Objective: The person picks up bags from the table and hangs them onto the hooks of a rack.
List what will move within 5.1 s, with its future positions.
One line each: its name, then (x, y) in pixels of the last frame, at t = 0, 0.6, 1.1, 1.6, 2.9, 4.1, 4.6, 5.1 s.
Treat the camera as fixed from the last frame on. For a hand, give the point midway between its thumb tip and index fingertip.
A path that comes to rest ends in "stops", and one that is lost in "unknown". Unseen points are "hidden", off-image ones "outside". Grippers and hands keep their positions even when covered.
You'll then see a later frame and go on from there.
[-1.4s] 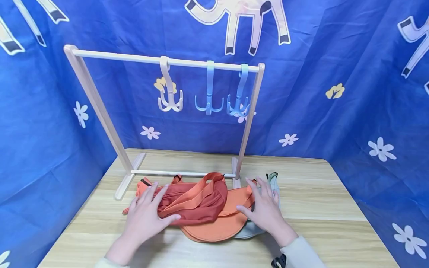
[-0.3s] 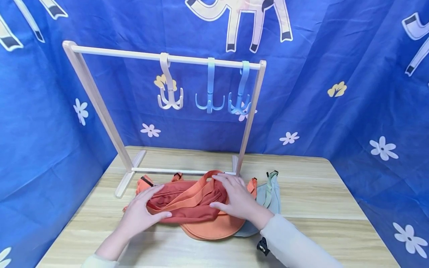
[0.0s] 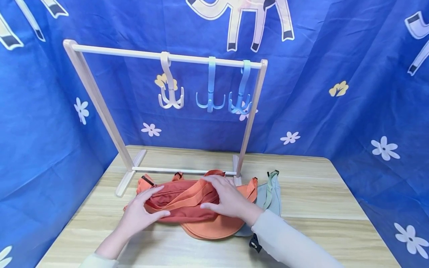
dark red waist bag with orange strap: (188, 200) (188, 200) (188, 200) (180, 203) (179, 209) (175, 212) (170, 216) (162, 210)
left hand: (155, 200) (153, 204) (152, 206) (151, 206) (146, 199) (134, 170) (130, 154) (125, 138)
right hand: (190, 192) (175, 194) (172, 196) (171, 200) (172, 193) (161, 169) (159, 153) (154, 140)

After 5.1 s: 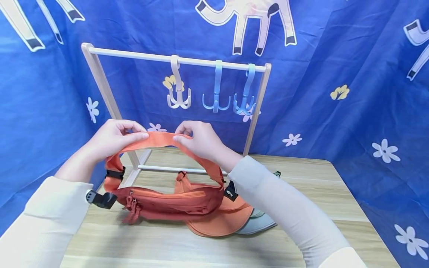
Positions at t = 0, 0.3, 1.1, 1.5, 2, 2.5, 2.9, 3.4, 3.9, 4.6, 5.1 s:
dark red waist bag with orange strap: (171, 203) (172, 193) (170, 176) (171, 174) (170, 170) (170, 172) (170, 173) (171, 172) stops
left hand: (135, 136) (134, 125) (138, 93) (135, 84) (137, 82) (139, 87) (139, 92) (142, 100) (138, 108) (148, 130) (156, 150)
right hand: (163, 138) (161, 128) (163, 98) (161, 90) (163, 88) (163, 94) (161, 100) (159, 104) (168, 114) (185, 133) (199, 151)

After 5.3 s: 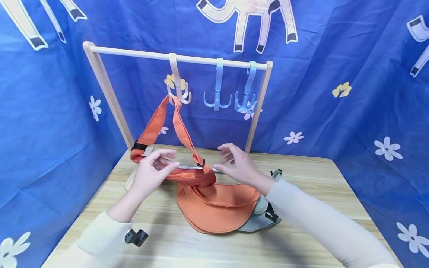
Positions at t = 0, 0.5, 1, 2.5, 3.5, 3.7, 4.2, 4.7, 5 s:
orange crescent bag: (217, 207) (217, 207) (217, 207) (217, 207) (229, 205) (231, 207) (237, 211) (242, 220) (245, 222)
left hand: (165, 158) (182, 182) (200, 202) (221, 202) (219, 207) (221, 208) (227, 209) (234, 203) (235, 198)
right hand: (205, 158) (219, 171) (228, 179) (234, 198) (236, 201) (238, 201) (245, 201) (249, 195) (250, 192)

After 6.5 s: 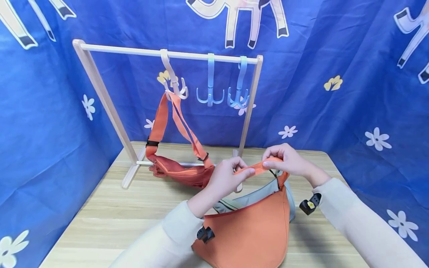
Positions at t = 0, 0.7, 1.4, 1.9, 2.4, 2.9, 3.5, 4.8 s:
orange crescent bag: (247, 235) (232, 220) (213, 199) (206, 185) (204, 169) (205, 171) stops
left hand: (241, 173) (220, 153) (194, 129) (183, 108) (181, 89) (183, 89) (183, 100) (182, 121)
right hand: (253, 165) (236, 148) (217, 127) (206, 107) (204, 87) (203, 90) (203, 101) (219, 119)

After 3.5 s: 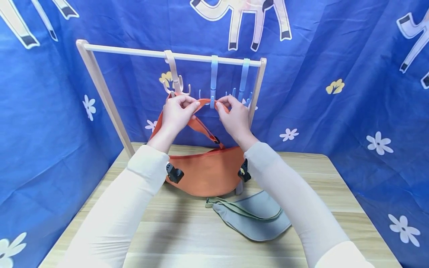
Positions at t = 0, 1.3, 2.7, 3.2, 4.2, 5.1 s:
left hand: (186, 101) (185, 123) (221, 185) (236, 198) (252, 210) (244, 212)
right hand: (205, 102) (221, 121) (243, 173) (250, 185) (259, 196) (261, 206)

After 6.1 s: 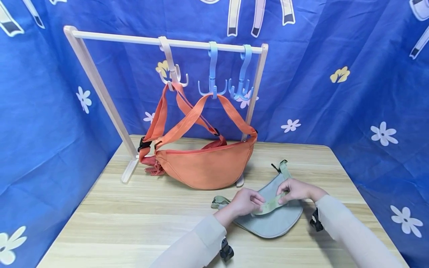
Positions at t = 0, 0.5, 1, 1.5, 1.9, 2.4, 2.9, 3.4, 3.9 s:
gray-green crescent bag: (269, 213) (271, 217) (272, 218) (276, 224) (277, 224) (277, 223) (262, 221) (244, 205) (238, 185)
left hand: (252, 209) (255, 208) (252, 204) (254, 194) (250, 185) (242, 172) (231, 153) (221, 129) (216, 105)
right hand: (268, 202) (272, 200) (273, 193) (272, 184) (269, 179) (262, 168) (253, 149) (245, 127) (236, 101)

